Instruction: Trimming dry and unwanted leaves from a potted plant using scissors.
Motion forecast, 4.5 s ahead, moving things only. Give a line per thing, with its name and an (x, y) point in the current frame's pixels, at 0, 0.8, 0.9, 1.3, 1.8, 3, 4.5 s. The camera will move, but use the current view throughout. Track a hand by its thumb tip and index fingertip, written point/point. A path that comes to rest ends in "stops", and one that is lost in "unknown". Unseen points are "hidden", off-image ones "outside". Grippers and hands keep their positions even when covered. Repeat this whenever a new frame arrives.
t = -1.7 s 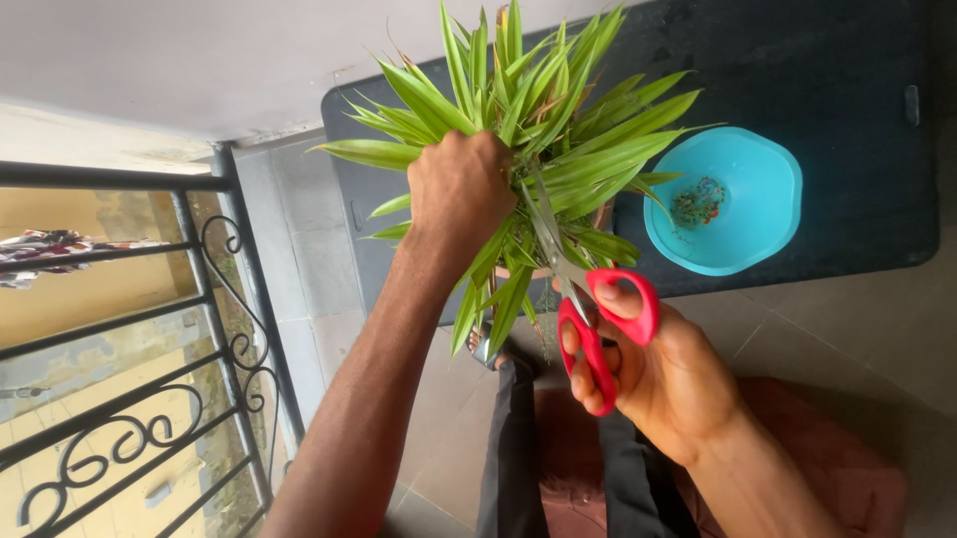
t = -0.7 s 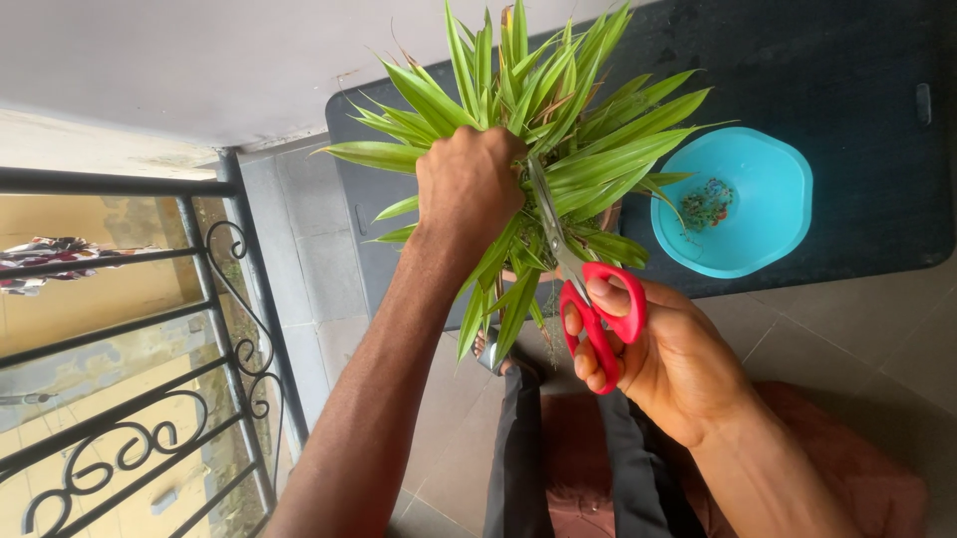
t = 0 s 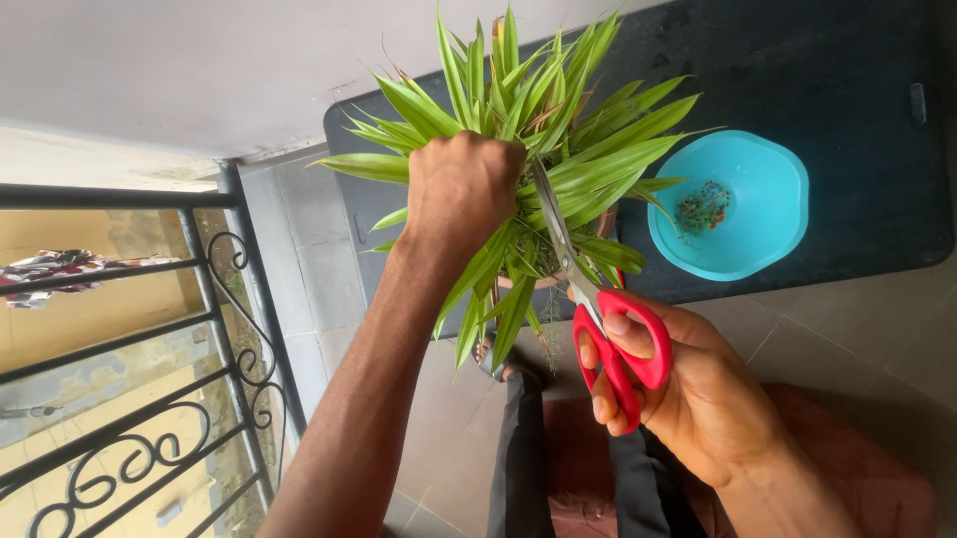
red-handled scissors: (579, 281) (672, 268) (690, 238) (656, 129) (579, 240) (494, 201) (801, 133)
thin wispy plant sprig: hidden hidden hidden (547, 104) (493, 65) (460, 53) (690, 97)
left hand: (487, 169)/(502, 176) (521, 145)/(529, 149) (522, 146)/(530, 145) (523, 114)/(511, 110) (478, 78)/(470, 89) (450, 74)/(445, 94) (656, 117)/(644, 137)
right hand: (624, 314)/(589, 332) (699, 328)/(646, 298) (688, 294)/(649, 242) (598, 204)/(618, 158) (640, 262)/(559, 262) (518, 222)/(483, 228) (667, 188)/(733, 143)

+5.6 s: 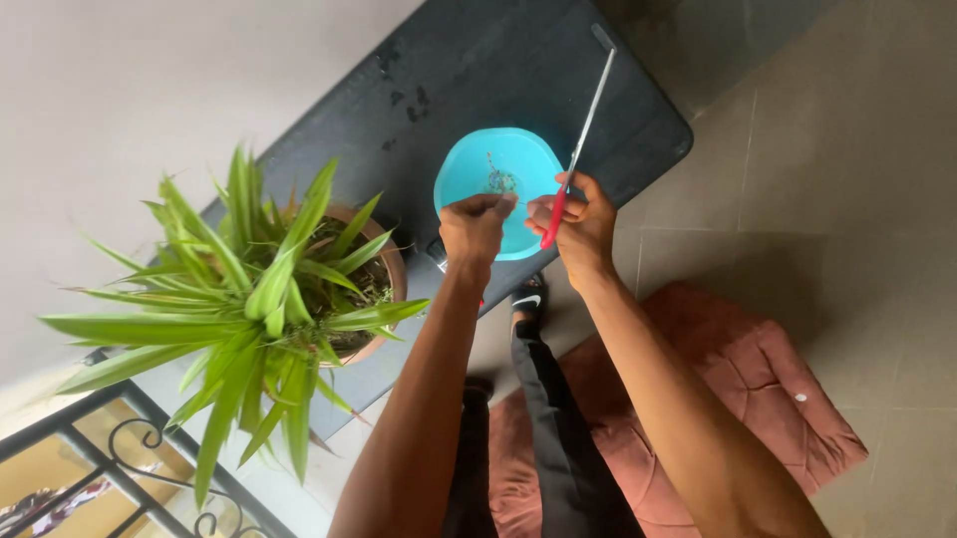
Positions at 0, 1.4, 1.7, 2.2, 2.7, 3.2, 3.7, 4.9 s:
red-handled scissors: (571, 167) (535, 195) (537, 191) (548, 187) (506, 235) (319, 329) (191, 487) (172, 399)
thin wispy plant sprig: (501, 182) (515, 210) (514, 204) hidden hidden hidden hidden hidden
left hand: (513, 197)/(508, 203) (513, 224)/(503, 223) (520, 223)/(509, 225) (518, 219)/(520, 230) (462, 278)/(487, 298) (302, 393)/(335, 398) (79, 389)/(105, 379) (146, 293)/(145, 289)
right hand: (533, 207)/(557, 179) (524, 219)/(540, 199) (522, 218)/(539, 195) (523, 223)/(545, 191) (474, 288)/(498, 231) (332, 410)/(332, 346) outside/(221, 496) (150, 442)/(209, 441)

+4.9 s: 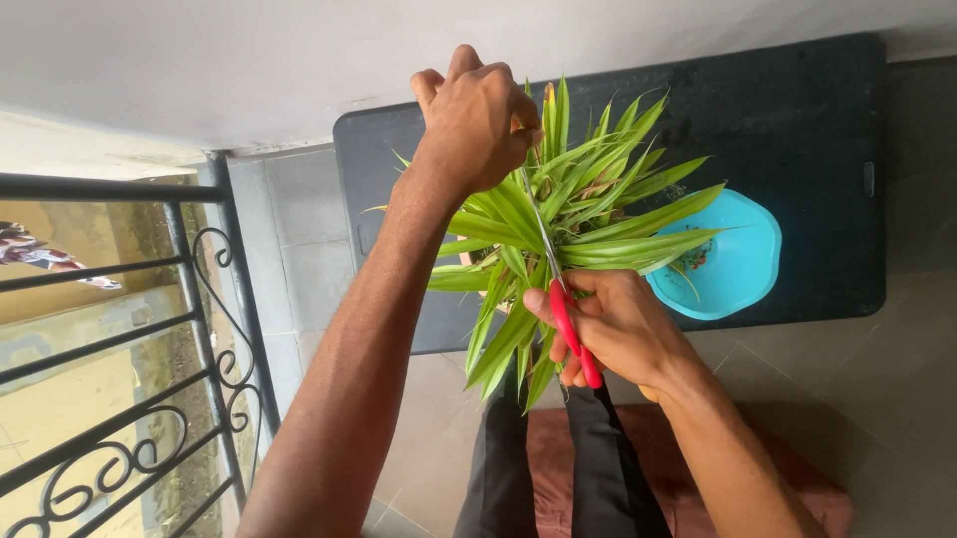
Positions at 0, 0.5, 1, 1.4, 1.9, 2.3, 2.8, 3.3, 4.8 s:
red-handled scissors: (552, 262) (552, 264) (583, 282) (672, 303) (663, 306) (638, 309) (596, 286) (590, 276) (713, 153)
left hand: (530, 138)/(532, 133) (526, 133)/(532, 128) (527, 117)/(529, 119) (534, 122)/(541, 121) (544, 114)/(552, 111) (520, 132)/(524, 125) (518, 142)/(521, 135) (527, 145)/(517, 142) (451, 124)/(434, 96)
right hand: (528, 292)/(538, 319) (527, 304)/(537, 317) (577, 341)/(568, 311) (740, 359)/(639, 333) (686, 362)/(633, 344) (671, 328)/(612, 346) (629, 262)/(574, 322) (614, 268)/(572, 309) (722, 229)/(718, 199)

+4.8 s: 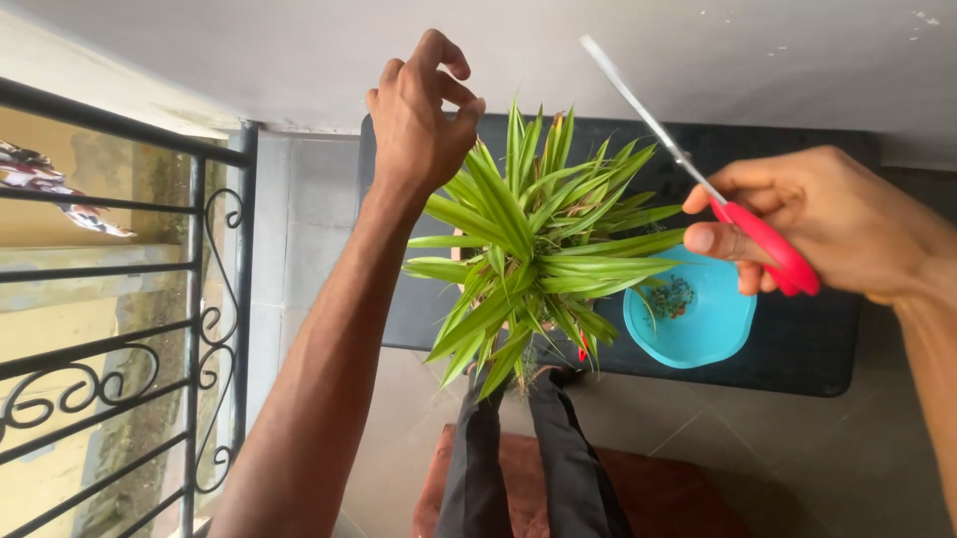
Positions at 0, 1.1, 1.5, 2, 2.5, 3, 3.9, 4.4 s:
red-handled scissors: (691, 169) (597, 126) (601, 132) (605, 135) (626, 115) (673, 90) (770, 145) (819, 208)
left hand: (466, 104)/(455, 73) (473, 114)/(471, 102) (474, 115)/(472, 105) (481, 110)/(476, 100) (460, 138)/(478, 61) (507, 120)/(477, 2) (576, 115)/outside (596, 143)/(581, 5)
right hand: (686, 236)/(691, 215) (669, 130)/(621, 101) (660, 135)/(623, 110) (670, 137)/(629, 117) (698, 127)/(655, 96) (733, 122)/(710, 71) (776, 260)/(820, 138) (776, 312)/(807, 235)

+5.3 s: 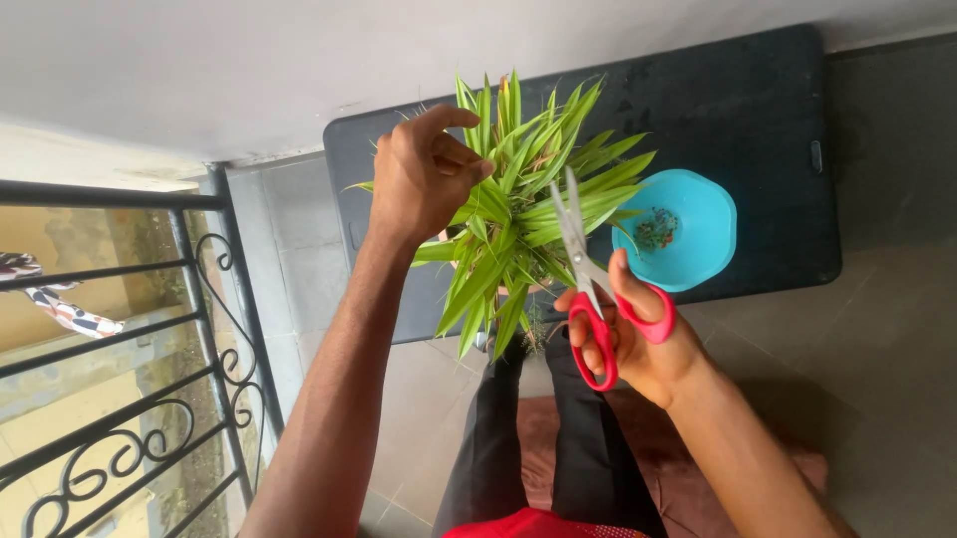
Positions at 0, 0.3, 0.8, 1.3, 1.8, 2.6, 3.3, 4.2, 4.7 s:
red-handled scissors: (585, 269) (555, 259) (547, 240) (548, 244) (568, 254) (573, 286) (578, 296) (869, 322) (891, 290)
thin sprig with feathery tip: hidden hidden hidden hidden (518, 158) (592, 132) (596, 155) (876, 303) (899, 276)
left hand: (485, 166)/(474, 124) (490, 180)/(484, 143) (499, 167)/(492, 150) (497, 164)/(493, 147) (495, 158)/(489, 142) (508, 149)/(501, 135) (516, 145)/(490, 106) (761, 248)/(735, 216) (802, 274)/(781, 263)
right hand: (625, 254)/(565, 307) (584, 239)/(542, 293) (566, 221)/(535, 275) (563, 238)/(539, 280) (586, 265)/(557, 301) (552, 326)/(556, 338) (566, 351)/(564, 337) (818, 310)/(809, 303) (830, 287)/(857, 281)

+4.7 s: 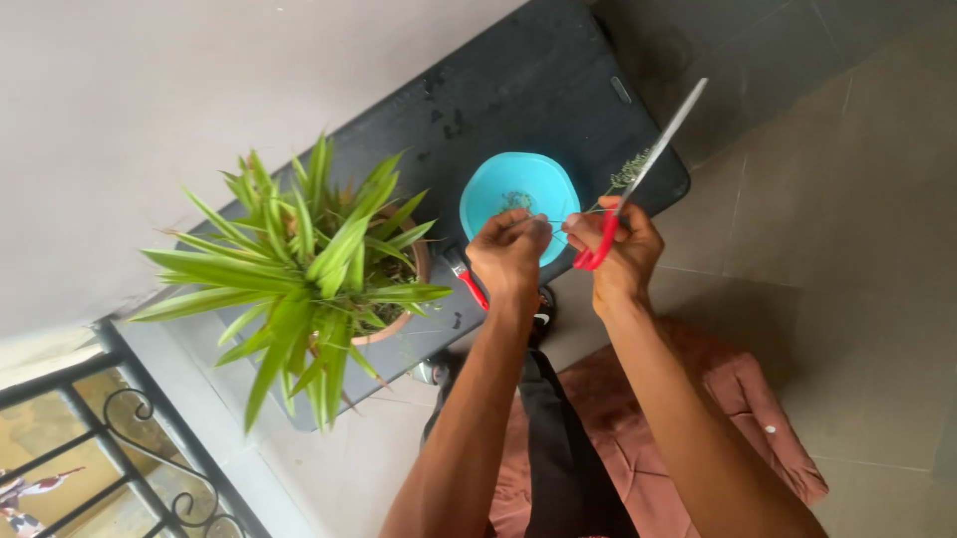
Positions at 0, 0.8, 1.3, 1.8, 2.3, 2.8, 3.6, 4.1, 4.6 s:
red-handled scissors: (625, 197) (539, 198) (540, 201) (559, 200) (566, 183) (426, 224) (329, 359) (355, 355) (333, 348)
thin sprig with feathery tip: (613, 185) (511, 212) (512, 213) (515, 210) hidden hidden hidden hidden hidden
left hand: (538, 220)/(528, 215) (507, 221)/(501, 220) (505, 220)/(492, 219) (528, 220)/(522, 222) (522, 222)/(532, 226) (376, 263)/(388, 258) (213, 338)/(227, 327) (240, 327)/(244, 318) (252, 323)/(255, 315)
right hand: (574, 219)/(600, 201) (520, 213)/(535, 201) (521, 217)/(540, 206) (533, 220)/(554, 203) (531, 214)/(551, 189) (407, 275)/(419, 245) (315, 383)/(343, 377) (353, 342)/(372, 382) (330, 335)/(348, 372)

